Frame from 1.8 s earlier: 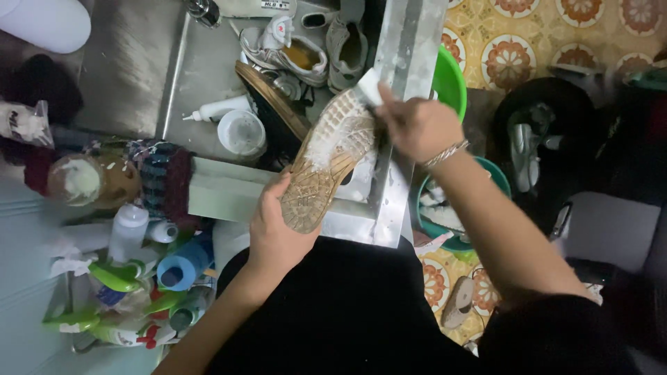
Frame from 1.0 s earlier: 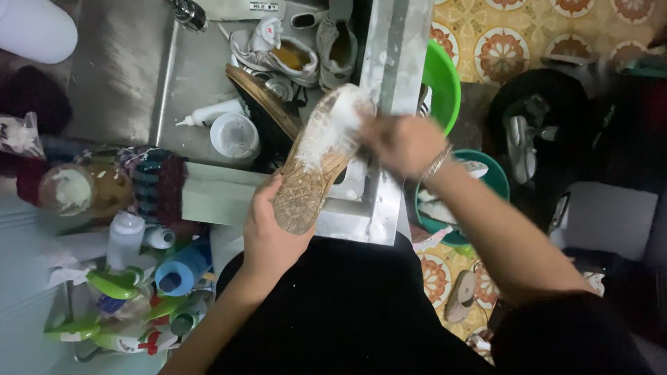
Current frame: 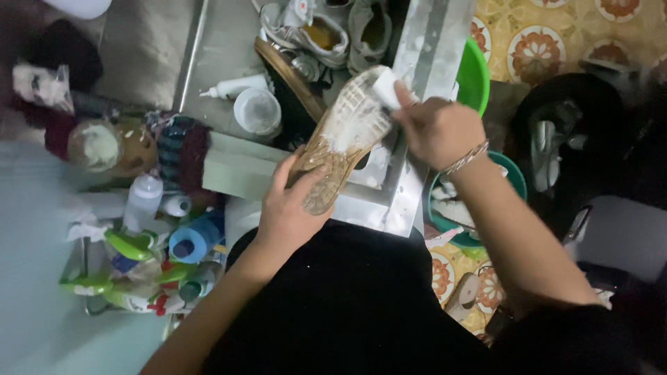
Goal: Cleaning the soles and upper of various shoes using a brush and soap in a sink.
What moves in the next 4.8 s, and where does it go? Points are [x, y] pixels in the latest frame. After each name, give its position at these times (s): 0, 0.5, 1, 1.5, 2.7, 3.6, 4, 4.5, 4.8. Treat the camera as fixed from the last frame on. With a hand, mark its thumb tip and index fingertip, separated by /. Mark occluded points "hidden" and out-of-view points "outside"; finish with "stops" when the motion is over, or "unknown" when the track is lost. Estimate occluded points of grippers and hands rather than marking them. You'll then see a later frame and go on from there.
white scrub brush: [390, 92] [349, 134] [316, 181] [334, 151] [331, 200] [344, 172] [396, 108] [353, 143] [364, 113]
left hand: [330, 197]/[323, 167] [334, 190]/[296, 148] stops
right hand: [385, 130]/[389, 121] [349, 164]/[346, 147] [342, 180]/[334, 148] [347, 173]/[352, 172] [364, 186]/[364, 171] [369, 165]/[367, 146] [391, 150]/[382, 133] [373, 156]/[386, 149] [377, 134]/[396, 147]

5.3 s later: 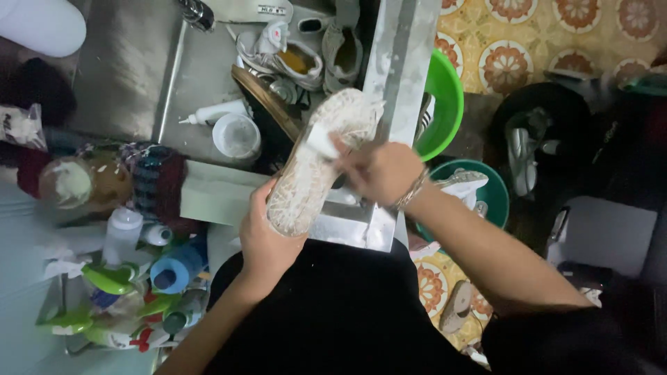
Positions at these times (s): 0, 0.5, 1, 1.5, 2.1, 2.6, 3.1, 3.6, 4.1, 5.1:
black sneaker with tan sole: [318, 161] [316, 165] [316, 158] [323, 149] [314, 149] [314, 148] [320, 156] [322, 157] [283, 103] [134, 164]
white scrub brush: [327, 144] [345, 100] [345, 93] [300, 178] [305, 168] [281, 220] [333, 169] [402, 114] [365, 74] [303, 77]
left hand: [309, 215]/[276, 177] [308, 215]/[278, 179] [307, 211]/[278, 177] [310, 205]/[276, 173] [312, 201]/[278, 175] [310, 206]/[279, 173] [312, 207]/[281, 173] [310, 218]/[300, 181] [289, 212]/[241, 161] [132, 148]/[53, 103]
right hand: [352, 140]/[352, 121] [352, 124]/[356, 115] [341, 137]/[340, 132] [338, 186]/[332, 179] [331, 185]/[324, 178] [318, 199]/[319, 193] [346, 194]/[362, 195] [391, 129]/[392, 124] [318, 116]/[333, 106] [257, 131]/[262, 122]

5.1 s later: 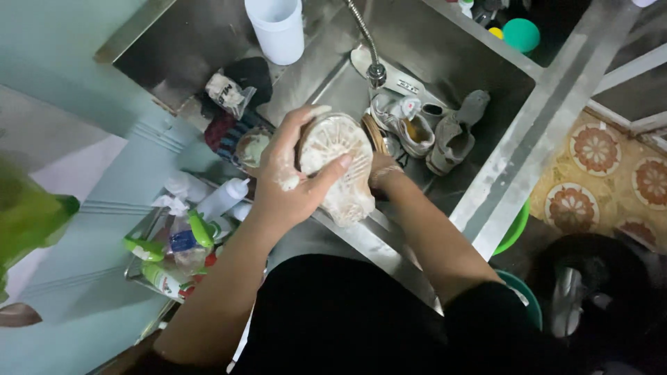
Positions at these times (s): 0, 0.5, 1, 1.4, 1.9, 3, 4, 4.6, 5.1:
black sneaker with tan sole: [339, 167] [398, 176] [405, 178] [412, 176] [417, 154] [416, 172] [415, 166] [417, 162] [420, 162]
white scrub brush: [453, 153] [431, 144] [417, 170] [451, 159] [425, 174] [420, 197] [426, 188] [401, 211] [411, 202]
left hand: [343, 156]/[319, 110] [413, 159]/[414, 112] [403, 122]/[426, 121] [419, 132]/[432, 129] [423, 129]/[432, 123] [414, 135]/[419, 121] [410, 127]/[423, 125] [426, 130]/[428, 118] [440, 137]/[426, 118]
right hand: [356, 168]/[360, 163] [426, 178]/[444, 142] [421, 195]/[423, 183] [441, 187]/[451, 160] [435, 199]/[445, 174] [419, 220]/[426, 195] [416, 217]/[417, 206] [407, 224]/[412, 213] [409, 221]/[415, 203]

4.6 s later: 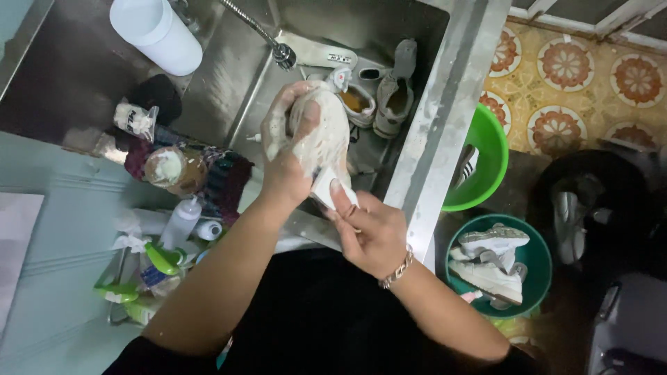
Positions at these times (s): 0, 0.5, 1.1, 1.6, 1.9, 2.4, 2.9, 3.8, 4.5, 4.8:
black sneaker with tan sole: [318, 138] [319, 137] [323, 133] [328, 142] [322, 141] [315, 139] [315, 136] [307, 140] [336, 219] [346, 216]
white scrub brush: [332, 190] [339, 178] [342, 170] [357, 163] [351, 167] [339, 190] [334, 193] [334, 203] [390, 202] [402, 194]
left hand: [308, 102]/[318, 89] [323, 106]/[317, 90] [329, 106]/[320, 93] [334, 109]/[326, 93] [326, 102]/[319, 90] [311, 105]/[308, 94] [312, 104]/[307, 91] [312, 124]/[297, 100] [311, 292]/[321, 279] [330, 294]/[338, 280]
right hand: [342, 201]/[343, 189] [342, 198]/[342, 178] [345, 190]/[347, 163] [350, 189]/[354, 167] [347, 191]/[351, 165] [339, 206]/[339, 183] [335, 211]/[335, 187] [338, 218]/[338, 196] [398, 231]/[398, 198] [405, 226]/[403, 204]

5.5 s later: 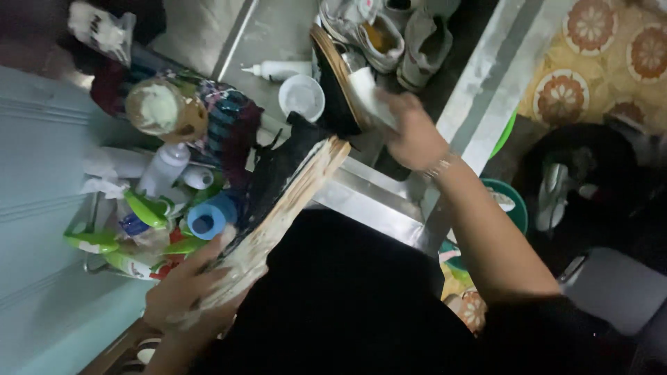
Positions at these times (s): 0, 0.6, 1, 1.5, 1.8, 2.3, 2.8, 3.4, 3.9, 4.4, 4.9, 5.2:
black sneaker with tan sole: [281, 203] [252, 197] [306, 175] [327, 162] [329, 166] [326, 168] [328, 163] [327, 162] [327, 159] [325, 155] [338, 152] [340, 154]
white scrub brush: [368, 94] [309, 84] [374, 128] [372, 161] [365, 169] [370, 159] [397, 132] [367, 165] [362, 165] [359, 193] [336, 249] [340, 248]
left hand: [255, 267]/[248, 245] [240, 264]/[208, 254] [284, 244]/[275, 236] [306, 240]/[301, 228] [307, 242]/[303, 227] [309, 240]/[304, 229] [307, 242]/[303, 229] [305, 235]/[304, 223] [313, 218]/[298, 194] [318, 213]/[301, 172] [332, 223]/[313, 165] [339, 232]/[308, 162]
right hand: [378, 120]/[382, 83] [338, 99]/[325, 87] [399, 162]/[383, 122] [391, 177]/[385, 155] [388, 177]/[387, 170] [384, 176]/[383, 173] [389, 175]/[390, 161] [381, 189]/[378, 176] [368, 206]/[367, 197] [373, 214]/[380, 193] [371, 232]/[357, 217] [378, 234]/[361, 219]

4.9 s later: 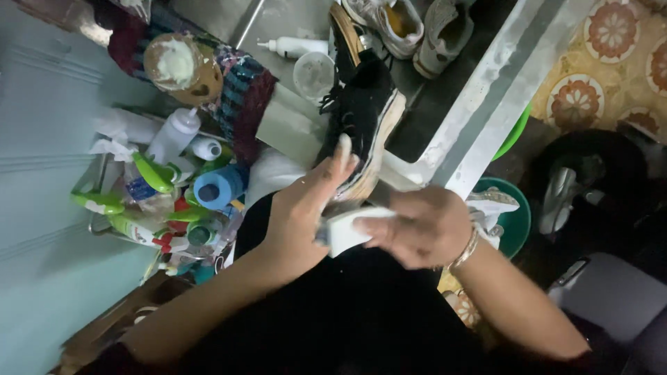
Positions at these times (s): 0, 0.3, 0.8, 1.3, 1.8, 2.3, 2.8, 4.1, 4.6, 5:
black sneaker with tan sole: [365, 130] [367, 132] [363, 138] [362, 139] [365, 139] [349, 151] [351, 146] [440, 11] outside outside
white scrub brush: [352, 228] [357, 227] [380, 198] [398, 170] [352, 211] [400, 118] [404, 107] outside outside outside
left hand: [351, 202]/[341, 139] [358, 211]/[337, 135] [354, 203]/[335, 132] [349, 209]/[329, 135] [337, 205]/[318, 140] [328, 199]/[328, 171] [324, 201]/[322, 174] outside outside outside
right hand: [388, 215]/[376, 199] [396, 216]/[381, 200] [394, 211]/[379, 196] [416, 200]/[403, 185] [385, 199]/[372, 181] [398, 149]/[401, 137] [406, 142]/[418, 152] outside outside outside

